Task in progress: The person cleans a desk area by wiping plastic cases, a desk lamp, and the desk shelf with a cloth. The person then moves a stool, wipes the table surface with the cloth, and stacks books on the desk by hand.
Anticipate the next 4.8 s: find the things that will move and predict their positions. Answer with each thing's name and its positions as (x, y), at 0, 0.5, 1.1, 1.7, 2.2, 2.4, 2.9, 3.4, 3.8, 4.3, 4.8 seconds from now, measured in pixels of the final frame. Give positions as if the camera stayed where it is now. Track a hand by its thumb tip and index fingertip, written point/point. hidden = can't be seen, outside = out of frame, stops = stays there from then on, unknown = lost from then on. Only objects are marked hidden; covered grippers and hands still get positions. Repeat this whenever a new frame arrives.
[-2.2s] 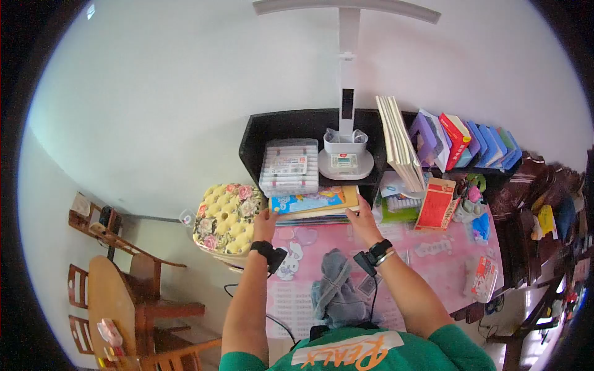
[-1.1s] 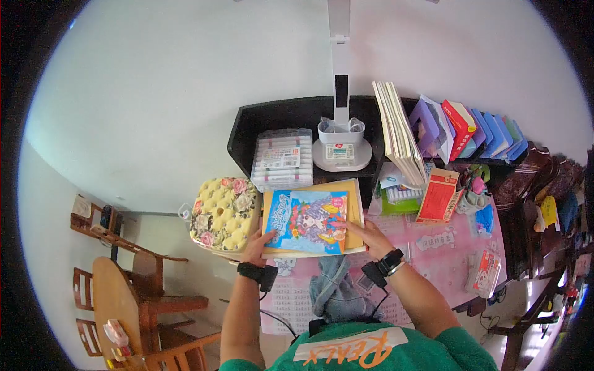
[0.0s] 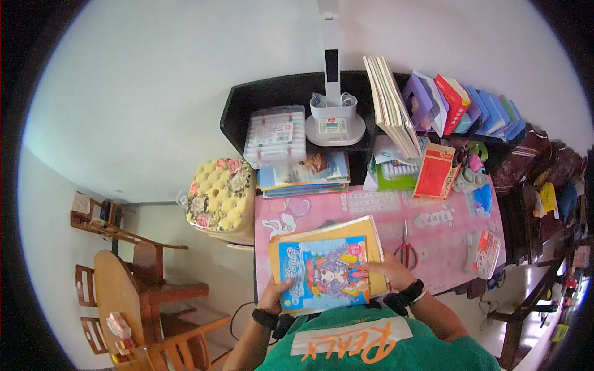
stack of books with blue cartoon and yellow covers: (325, 267) (337, 281) (381, 254) (429, 248) stops
left hand: (293, 282)/(290, 267) (290, 290)/(288, 277) (354, 268)/(353, 246) (404, 248)/(399, 234) (296, 208)/(289, 195) (260, 189)/(254, 186) (263, 179)/(260, 177) (259, 179)/(264, 181) (262, 177)/(272, 183) (265, 175)/(272, 177) (269, 175)/(275, 176)
right hand: (364, 267)/(360, 251) (383, 277)/(381, 259) (418, 258)/(422, 245) (452, 257)/(454, 250) (451, 254)/(451, 251) (452, 253)/(453, 249) (453, 271)/(458, 266) (453, 278)/(455, 273) (447, 279)/(455, 279) (445, 277)/(438, 275) (447, 268)/(443, 263)

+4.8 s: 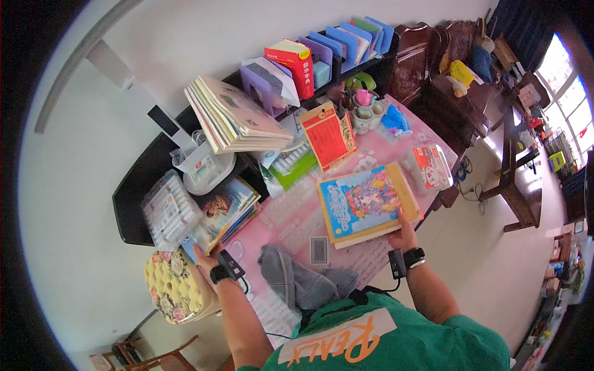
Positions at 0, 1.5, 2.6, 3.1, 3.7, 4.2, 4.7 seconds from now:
stack of books with blue cartoon and yellow covers: (368, 203) (407, 191) (376, 189) (365, 200) stops
stack of books with blue boat cover: (222, 215) (261, 256) (339, 211) (320, 220) stops
stack of books with green and white tree cover: hidden (221, 227) (221, 227) (221, 227) (224, 220) (223, 219) (224, 215)
left hand: (193, 243)/(200, 238) (227, 296)/(235, 283) (339, 233)/(341, 227) (224, 262)/(220, 259) (235, 232)/(239, 232) (209, 231)/(220, 223) (198, 230)/(215, 230)
right hand: (400, 209)/(393, 206) (440, 208)/(431, 199) (414, 197)/(402, 192) (401, 211)/(393, 206) stops

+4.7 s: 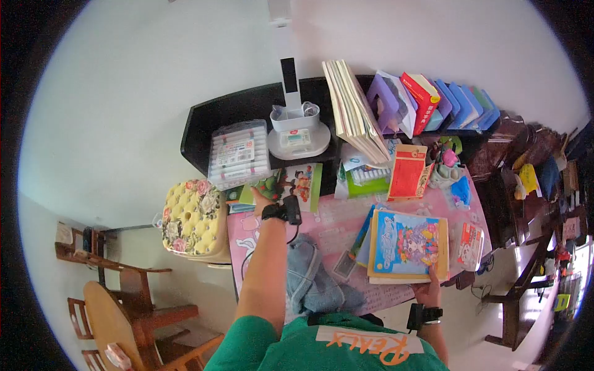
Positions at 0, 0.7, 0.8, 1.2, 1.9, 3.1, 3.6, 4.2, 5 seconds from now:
stack of books with blue cartoon and yellow covers: (408, 246) (408, 244) (408, 243) (408, 243) (409, 248) (406, 248) (381, 278) stops
stack of books with green and white tree cover: (281, 187) (283, 187) (283, 187) (268, 190) (272, 189) (276, 203) (285, 222) (299, 258) (403, 248)
left hand: (250, 186)/(262, 195) (273, 194)/(276, 202) (275, 193)/(278, 200) (261, 202)/(263, 203) (249, 189)/(261, 191) (249, 212)/(255, 210) (249, 236)/(262, 232) (263, 278)/(274, 260) (390, 263)/(389, 254)
right hand: (432, 268)/(427, 262) (433, 268)/(425, 263) (434, 267)/(426, 263) (433, 267)/(425, 263) (433, 268)/(426, 264) (436, 272)/(421, 278) (387, 279)/(377, 283) (369, 277)/(357, 254) (444, 266)/(440, 258)

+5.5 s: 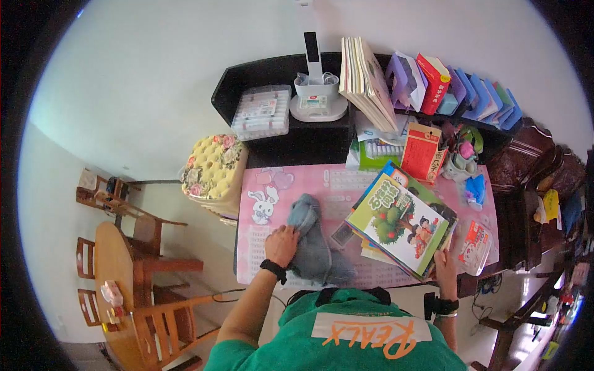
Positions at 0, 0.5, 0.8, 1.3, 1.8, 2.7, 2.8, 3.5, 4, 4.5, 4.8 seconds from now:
grey-blue cloth: (314, 243) (211, 214) (248, 181) (273, 178) (305, 168) (303, 162) (302, 163) (272, 168) (293, 169) (282, 171) (282, 171)
left hand: (296, 235)/(292, 229) (169, 210)/(179, 195) (262, 168)/(268, 165) (297, 145)/(290, 138) (341, 141)/(341, 135) (341, 160)/(345, 152) (332, 159)/(334, 151) (297, 165)/(296, 161) (324, 184)/(328, 163) (226, 182)/(226, 166) (230, 196)/(234, 182)

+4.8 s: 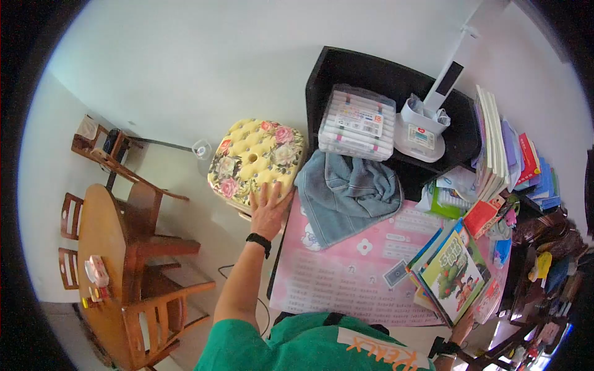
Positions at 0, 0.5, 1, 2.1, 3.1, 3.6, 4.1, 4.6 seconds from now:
grey-blue cloth: (346, 193) (346, 193) (346, 193) (346, 193) (346, 193) (346, 193) (346, 193) (332, 186)
stool with yellow floral seat: (255, 161) (255, 161) (255, 161) (255, 161) (250, 163) (234, 173) (229, 177) (230, 180)
left hand: (280, 208)/(290, 194) (278, 217)/(288, 204) (274, 219)/(280, 200) (181, 207)/(186, 202) (214, 154)/(223, 153) (204, 151)/(213, 152) (194, 162)/(203, 164) (199, 167)/(193, 160)
right hand: (465, 309)/(470, 306) (471, 320)/(474, 318) (399, 313)/(402, 303) (261, 209)/(279, 197) (261, 185)/(277, 182) (235, 213)/(256, 210) (275, 195)/(307, 191) (347, 175)/(365, 171)

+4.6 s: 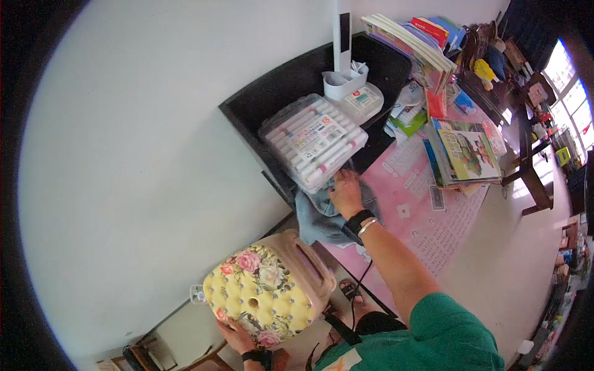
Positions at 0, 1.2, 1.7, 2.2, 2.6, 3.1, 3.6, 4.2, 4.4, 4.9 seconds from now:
grey-blue cloth: (332, 209) (351, 244) (337, 194) (336, 204) (337, 252) (368, 293) (413, 234) (358, 181) (354, 206) (372, 169)
stool with yellow floral seat: (259, 297) (258, 296) (257, 298) (259, 296) (259, 295) (251, 294) (240, 294) (252, 301) (252, 300) (248, 303)
left hand: (228, 319)/(216, 319) (227, 318)/(218, 316) (227, 318)/(216, 317) (228, 319)/(216, 319) (228, 319)/(217, 319) (225, 316)/(219, 311) (223, 313)/(212, 307) (231, 317)/(216, 318) stops
right hand: (331, 188)/(338, 170) (370, 218)/(358, 206) (322, 162)/(320, 150) (310, 186)/(301, 174) (325, 249)/(313, 250) (373, 291)/(362, 281) (417, 218)/(412, 206) (331, 154)/(334, 142) (329, 190)/(328, 190) (365, 142)/(367, 129)

